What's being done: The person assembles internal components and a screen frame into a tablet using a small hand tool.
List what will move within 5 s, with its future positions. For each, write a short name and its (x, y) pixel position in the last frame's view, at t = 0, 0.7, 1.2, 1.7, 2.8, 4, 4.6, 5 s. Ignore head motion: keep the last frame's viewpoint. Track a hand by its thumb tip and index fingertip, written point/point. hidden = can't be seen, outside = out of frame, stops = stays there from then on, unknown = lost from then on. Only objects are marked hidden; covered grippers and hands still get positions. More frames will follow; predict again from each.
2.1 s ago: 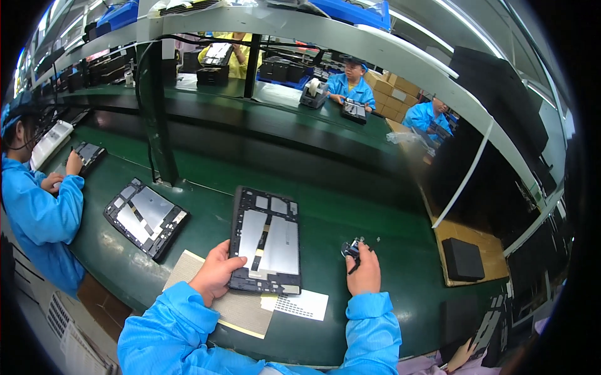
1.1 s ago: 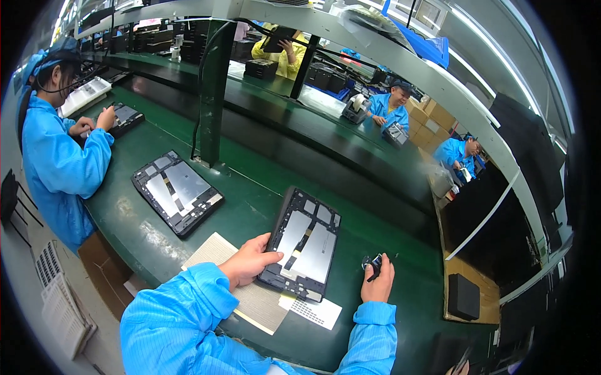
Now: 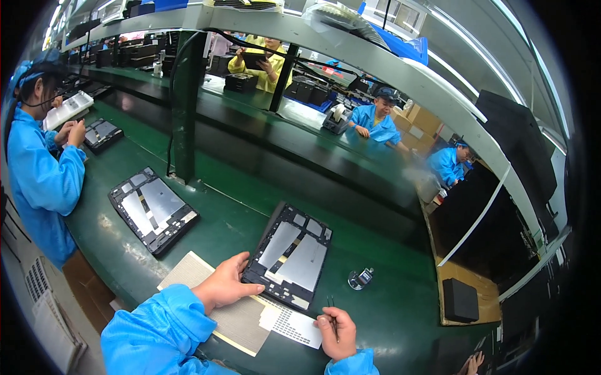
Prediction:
black tweezers: (332, 314) (348, 321) (342, 321) (334, 321) (347, 327) (341, 342) (321, 307) (308, 304)
left hand: (265, 290)/(256, 257) (265, 294)/(254, 263) (193, 288)/(181, 258) (143, 288)/(138, 277) (138, 283)/(141, 274) (287, 345)/(294, 337) (252, 307)/(259, 298) (254, 313)/(265, 297)
right hand: (321, 320)/(324, 311) (333, 328)/(338, 315) (324, 326)/(329, 313) (318, 327)/(323, 315) (334, 323)/(338, 319) (324, 342)/(331, 340) (302, 306)/(310, 303) (287, 302)/(294, 299)

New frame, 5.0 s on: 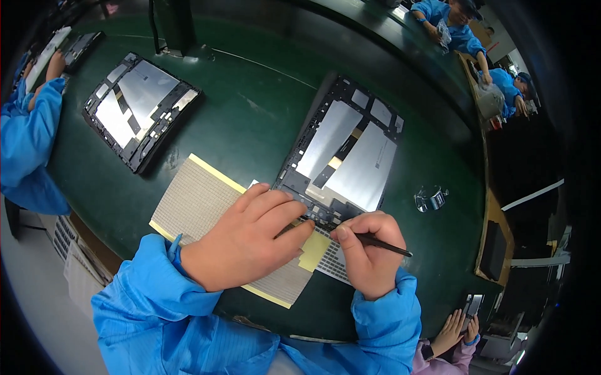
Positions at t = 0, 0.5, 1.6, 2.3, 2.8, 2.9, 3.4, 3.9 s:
black tweezers: (369, 240) (376, 275) (366, 230) (359, 273) (346, 271) (354, 271) (378, 239) (376, 234)
left hand: (289, 247)/(307, 226) (288, 247)/(310, 234) (285, 232)/(301, 213) (282, 232)/(310, 212) (288, 236)/(312, 212) (288, 237)/(311, 214) (288, 238)/(312, 215) (288, 234)/(308, 203)
right hand: (338, 233)/(349, 230) (350, 270)/(362, 266) (336, 223)/(348, 218) (332, 273)/(343, 267) (316, 270)/(327, 264) (330, 266)/(342, 260) (352, 233)/(362, 229) (351, 228)/(360, 223)

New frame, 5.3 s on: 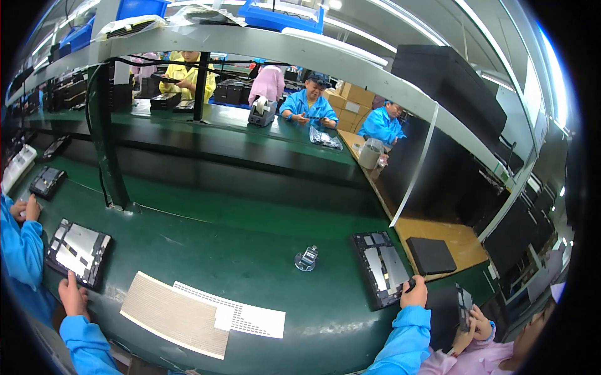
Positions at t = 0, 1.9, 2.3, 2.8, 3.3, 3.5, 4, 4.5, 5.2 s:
open tablet assembly on foam pad: (381, 269) (235, 254) (233, 254) (231, 255) (231, 253) (230, 255) (228, 253) stops
black tweezers: (410, 284) (287, 313) (282, 319) (270, 293) (272, 300) (274, 302) (256, 317) (261, 291) (255, 316)
left hand: (70, 272)/(68, 274) (212, 263)/(205, 248) (222, 296)/(223, 272) (222, 310)/(225, 294) (221, 310)/(224, 297) (218, 307)/(223, 295) stops
right hand: (406, 284)/(414, 278) (276, 311)/(275, 312) (265, 321)/(271, 317) (254, 295)/(262, 291) (251, 304)/(257, 299) (260, 305)/(269, 299) (241, 319)/(248, 315) (245, 294)/(251, 289) (239, 319)/(247, 315)

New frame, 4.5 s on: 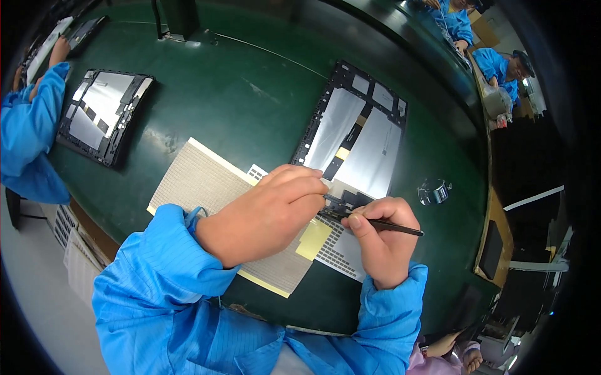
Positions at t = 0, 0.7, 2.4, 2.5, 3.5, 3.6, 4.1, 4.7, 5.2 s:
open tablet assembly on foam pad: (353, 141) (347, 147) (368, 151) (365, 148) (196, 154) (194, 163) (200, 197) (174, 159) (102, 105)
black tweezers: (378, 224) (350, 250) (415, 213) (412, 209) (405, 204) (403, 204) (404, 206) (398, 205) (391, 207)
left hand: (307, 213)/(322, 200) (308, 219)/(323, 207) (308, 211)/(322, 184) (308, 203)/(316, 171) (158, 193)/(184, 167) (155, 196)/(180, 174) (168, 225)/(199, 204) (145, 203)/(157, 171) (86, 130)/(90, 125)
right hand: (353, 218)/(365, 214) (326, 247)/(338, 243) (396, 208)/(404, 206) (400, 202)/(407, 201) (409, 193)/(406, 196) (406, 194)/(404, 197) (402, 196)/(404, 197) (391, 196)/(397, 195) (382, 199)/(390, 195)

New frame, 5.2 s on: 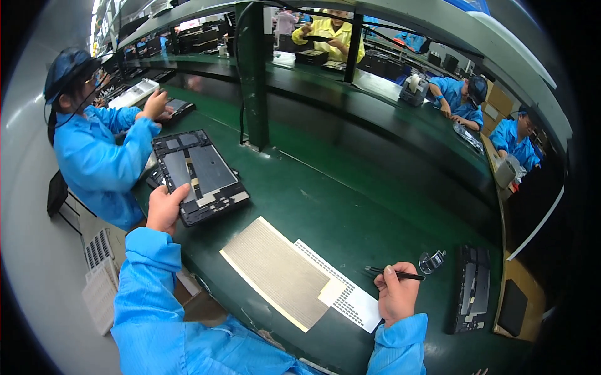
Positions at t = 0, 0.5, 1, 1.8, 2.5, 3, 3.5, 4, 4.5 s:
open tablet assembly on foam pad: (199, 175) (189, 178) (180, 111) stops
tablet screen and frame assembly: (471, 289) (471, 289) (467, 290) (435, 322) (463, 313) (377, 265) (379, 258) (374, 275) (380, 261)
dark gray foam pad: hidden hidden (449, 287) (423, 306) (451, 289) (386, 245) (390, 235) (384, 255) (392, 234)
black tweezers: (395, 274) (385, 268) (484, 323) outside hidden hidden hidden hidden hidden
left hand: (187, 186)/(188, 185) (182, 198)/(172, 180) (318, 311)/(322, 299) (402, 342)/(398, 323) (402, 339)/(419, 301) (334, 248)/(349, 225) (341, 263)/(350, 238) (343, 265)/(350, 234) (343, 257)/(344, 234)
right hand: (388, 267)/(395, 265) (373, 261)/(376, 263) (481, 315)/(488, 312) (423, 368)/(433, 371) outside (378, 281)/(393, 270) (371, 282)/(385, 268) (376, 284)/(384, 275) (371, 284)/(383, 273)

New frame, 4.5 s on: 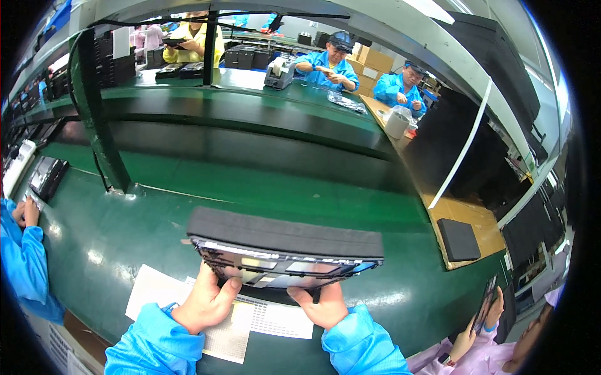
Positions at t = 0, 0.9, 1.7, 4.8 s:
tablet screen and frame assembly: (285, 268) (284, 234) (295, 249) (361, 256)
dark gray foam pad: (285, 234) (242, 216) (255, 248) (266, 249)
left hand: (240, 281)/(232, 255) (256, 273)/(250, 263) (262, 310)/(267, 286) (224, 275)/(231, 256)
right hand: (288, 292)/(296, 275) (318, 264)/(311, 261) (330, 257)/(314, 264) (297, 243)/(283, 250)

